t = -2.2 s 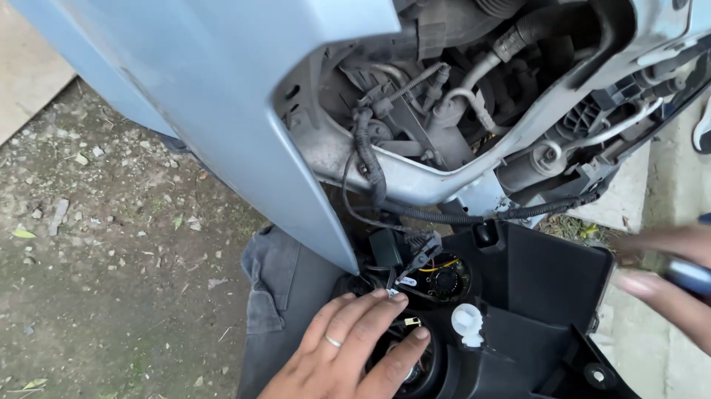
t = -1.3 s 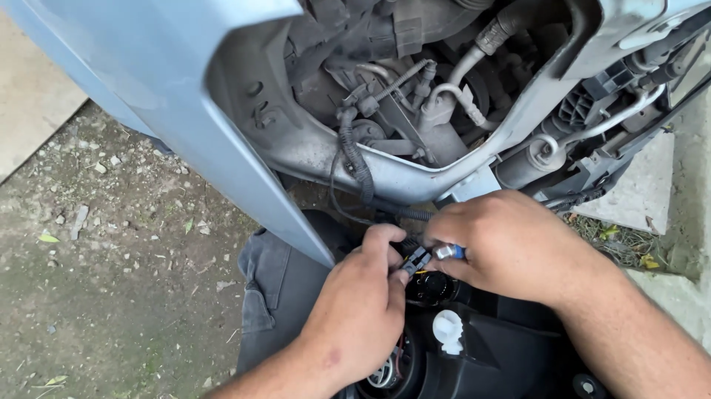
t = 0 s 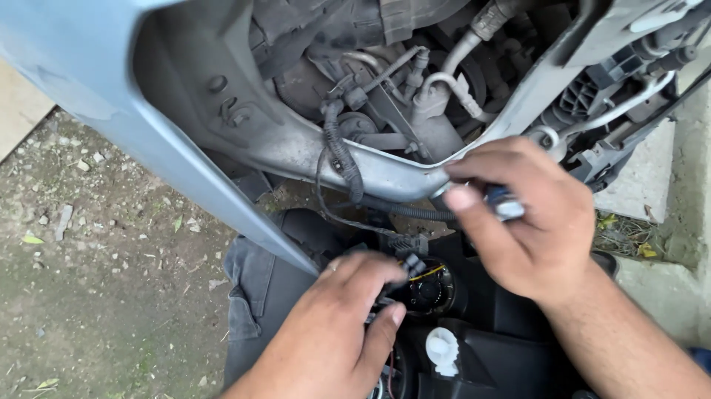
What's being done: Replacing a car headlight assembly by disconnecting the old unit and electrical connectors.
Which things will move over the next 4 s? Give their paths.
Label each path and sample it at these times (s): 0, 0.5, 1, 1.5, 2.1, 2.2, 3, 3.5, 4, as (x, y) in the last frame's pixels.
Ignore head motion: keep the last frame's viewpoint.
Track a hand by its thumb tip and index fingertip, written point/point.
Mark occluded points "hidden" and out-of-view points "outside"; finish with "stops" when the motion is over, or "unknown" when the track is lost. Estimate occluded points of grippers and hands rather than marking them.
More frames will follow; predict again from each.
blue-handled screwdriver: (494, 199) (539, 144) (519, 202) (397, 175) (378, 167) (377, 165) (357, 188) (358, 155) (307, 170)
left hand: (392, 315)/(404, 282) (394, 246)/(392, 247) (398, 246)/(392, 242) (401, 245)/(393, 230) (395, 246)/(393, 247) (395, 248)/(393, 247) (389, 244)/(385, 215) (412, 256)/(389, 228) (400, 240)/(388, 221)
right hand: (456, 195)/(459, 174) (630, 117)/(591, 116) (517, 190)/(540, 151) (383, 189)/(377, 152) (364, 184)/(356, 146) (366, 185)/(358, 146) (330, 141)/(353, 201) (327, 158)/(333, 166) (294, 183)/(313, 192)

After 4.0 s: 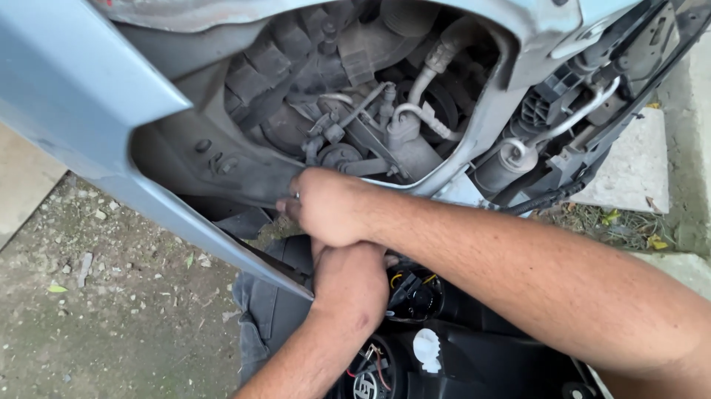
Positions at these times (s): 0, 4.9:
blue-handled screwdriver: (297, 199) outside
black headlight assembly: (455, 346) (427, 317)
left hand: (390, 250)/(379, 235) (351, 275)/(355, 181)
right hand: (286, 212)/(305, 218) outside

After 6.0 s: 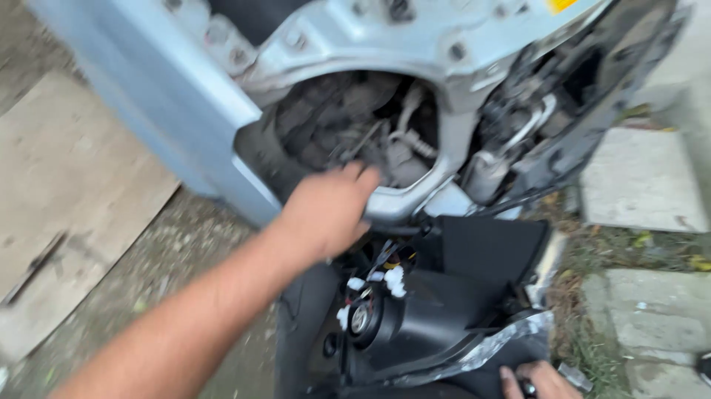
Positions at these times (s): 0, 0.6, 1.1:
blue-handled screwdriver: (528, 388) (563, 341) (596, 378)
black headlight assembly: (439, 305) (446, 313) (463, 340)
wiring harness with dark plug: (343, 129) (347, 155) (347, 155)
left hand: (357, 222)/(364, 183) (307, 365)/(301, 315) outside
right hand: (506, 371)/(518, 377) (517, 354)/(519, 303) (548, 374)/(547, 360)

